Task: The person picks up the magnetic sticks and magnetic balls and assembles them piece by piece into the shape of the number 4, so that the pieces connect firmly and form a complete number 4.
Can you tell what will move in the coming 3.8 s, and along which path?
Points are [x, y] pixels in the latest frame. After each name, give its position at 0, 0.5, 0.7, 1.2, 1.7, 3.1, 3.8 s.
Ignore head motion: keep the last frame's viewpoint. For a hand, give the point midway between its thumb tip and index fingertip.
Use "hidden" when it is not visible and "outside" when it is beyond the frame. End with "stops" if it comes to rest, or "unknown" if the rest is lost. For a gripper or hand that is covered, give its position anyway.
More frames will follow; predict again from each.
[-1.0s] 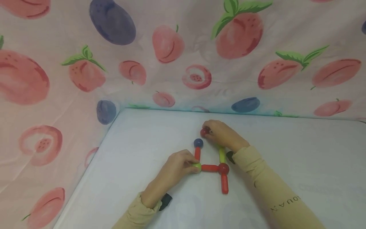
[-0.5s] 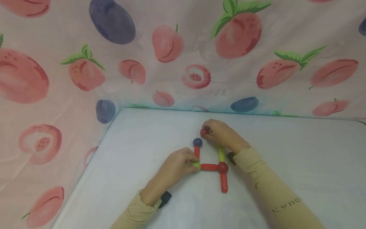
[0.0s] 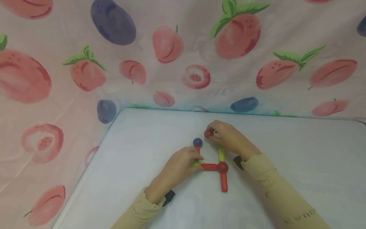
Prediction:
red magnetic ball: [209, 134] [214, 137] [215, 140] [219, 150] [221, 165] [224, 193] [226, 196]
right hand: [208, 136] [214, 141] [215, 145] [219, 155] [221, 169] [224, 198] [226, 200]

